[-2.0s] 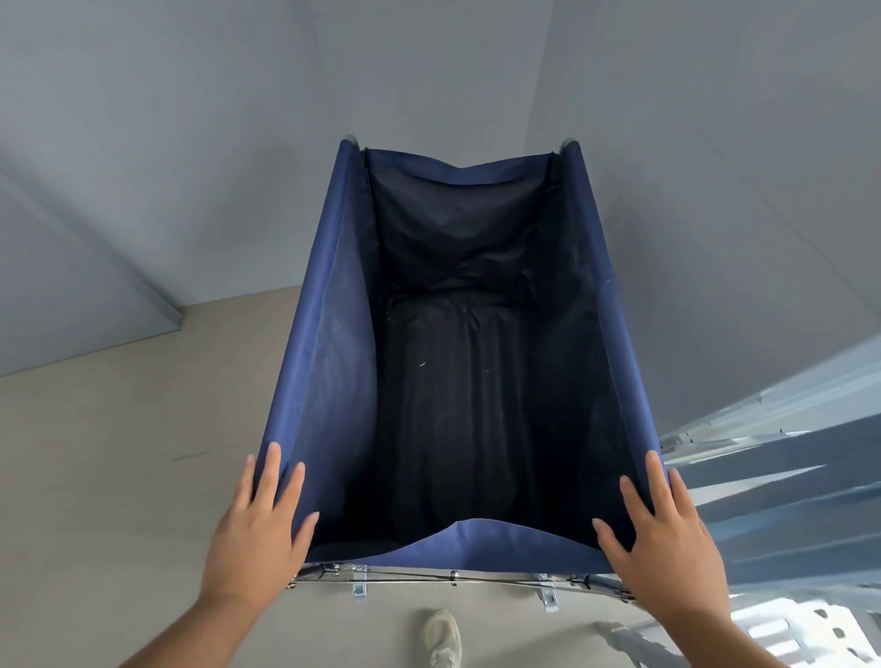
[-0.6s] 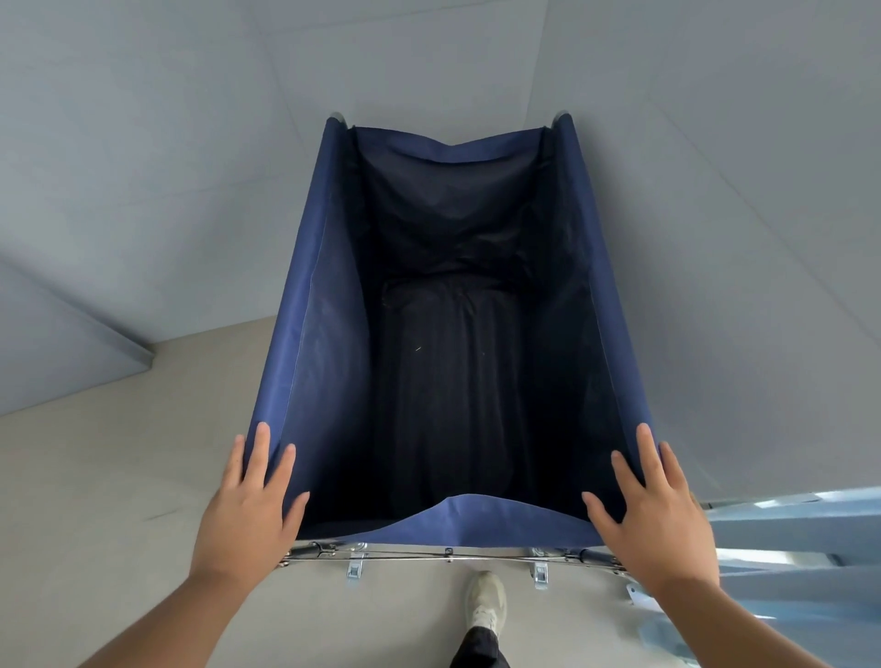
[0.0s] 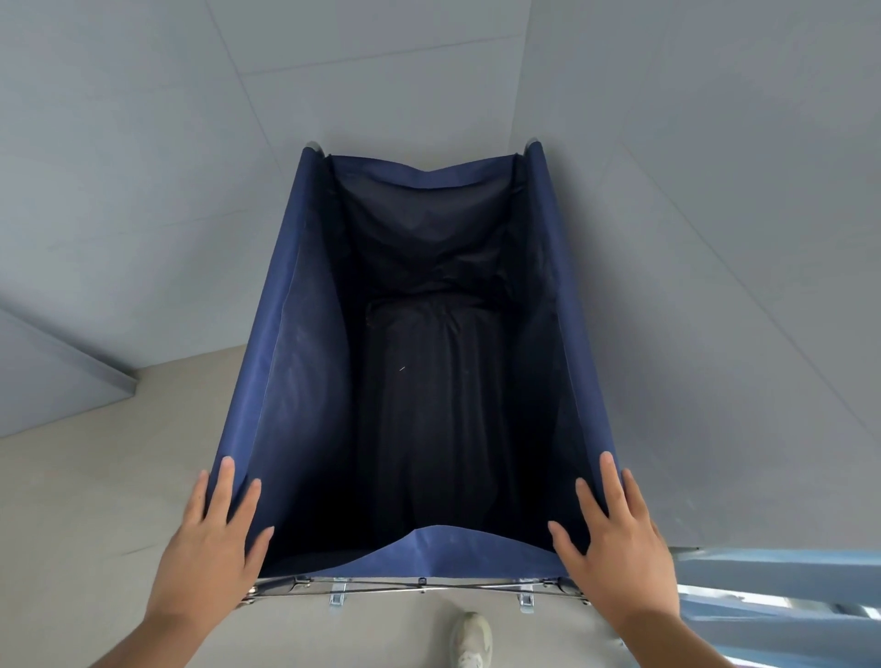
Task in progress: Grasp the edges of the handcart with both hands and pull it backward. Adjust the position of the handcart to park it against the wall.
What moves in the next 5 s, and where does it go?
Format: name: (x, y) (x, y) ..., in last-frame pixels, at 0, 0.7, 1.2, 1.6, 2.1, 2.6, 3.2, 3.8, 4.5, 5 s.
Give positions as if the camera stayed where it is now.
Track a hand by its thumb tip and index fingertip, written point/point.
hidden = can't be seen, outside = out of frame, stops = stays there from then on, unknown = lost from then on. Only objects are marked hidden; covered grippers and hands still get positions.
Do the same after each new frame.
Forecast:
blue fabric handcart: (427, 365) (425, 358) (409, 336) (479, 329) (499, 325) (516, 318) (504, 304) (522, 306) (532, 296) (536, 293)
left hand: (270, 511)/(245, 499) (277, 510)/(245, 496) (505, 433)/(519, 368) (595, 418)/(606, 369) (627, 413)/(615, 365) (649, 395)/(626, 350) (631, 371)/(616, 329) (659, 387)/(639, 342) (671, 370)/(649, 329) (673, 366)/(651, 326)
right hand: (552, 529)/(579, 494) (557, 501)/(580, 474) (584, 509)/(621, 491) (594, 505)/(622, 488) (622, 498)/(652, 478) (653, 478)/(677, 456) (648, 447)/(670, 425) (667, 469)/(691, 446) (677, 448)/(704, 425) (677, 446)/(706, 421)

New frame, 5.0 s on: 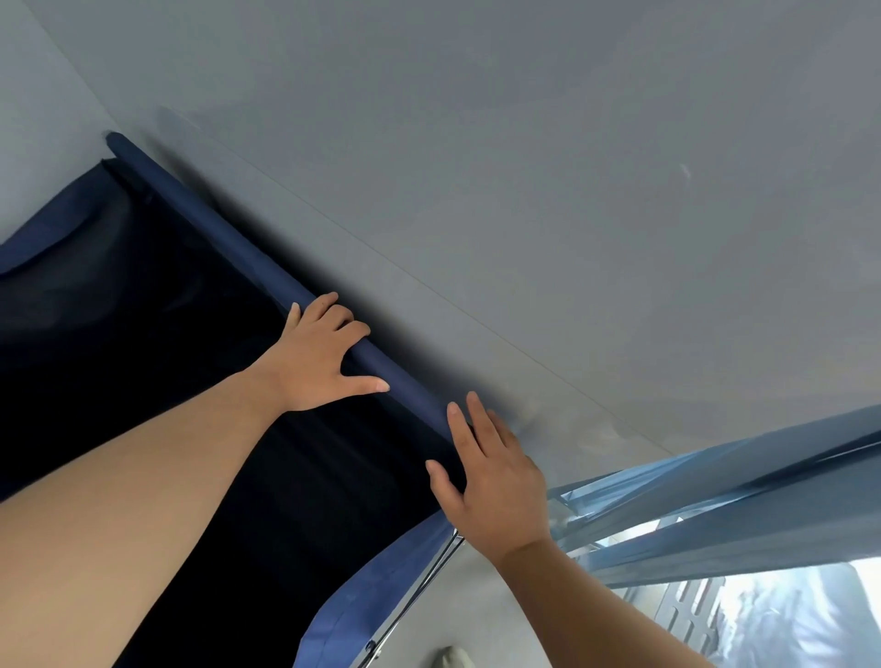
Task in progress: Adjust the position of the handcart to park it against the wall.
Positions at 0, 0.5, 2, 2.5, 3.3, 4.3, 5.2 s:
blue fabric handcart: (165, 393) (92, 474) (73, 438) (90, 366) (94, 462) (102, 514) (97, 501)
left hand: (385, 381)/(368, 328) (261, 573)/(203, 510) (270, 415)/(216, 353) (349, 348)/(348, 296) outside outside outside
right hand: (438, 462)/(456, 411) (435, 487)/(458, 424) (386, 439)/(407, 381) (391, 441)/(425, 391) (397, 433)/(399, 380) (394, 450)/(393, 379) (394, 449)/(395, 378)

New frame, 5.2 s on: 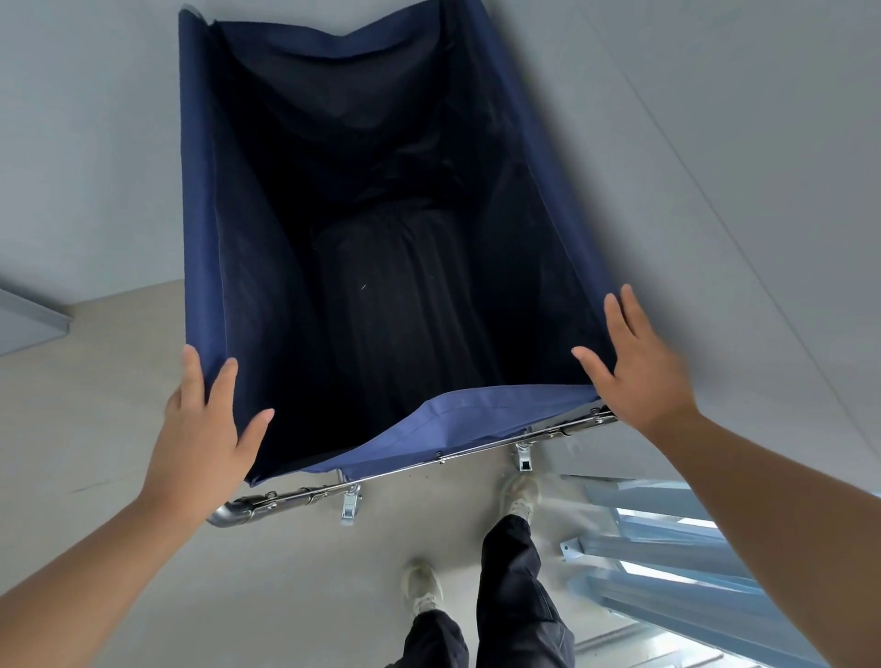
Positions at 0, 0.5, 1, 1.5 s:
blue fabric handcart: (383, 251) (381, 249) (384, 280) (381, 267)
left hand: (263, 416)/(226, 368) (281, 407)/(220, 355) (290, 412)/(212, 349) (289, 412)/(213, 349)
right hand: (582, 347)/(613, 295) (576, 351)/(613, 299) (568, 355)/(603, 298) (565, 355)/(599, 301)

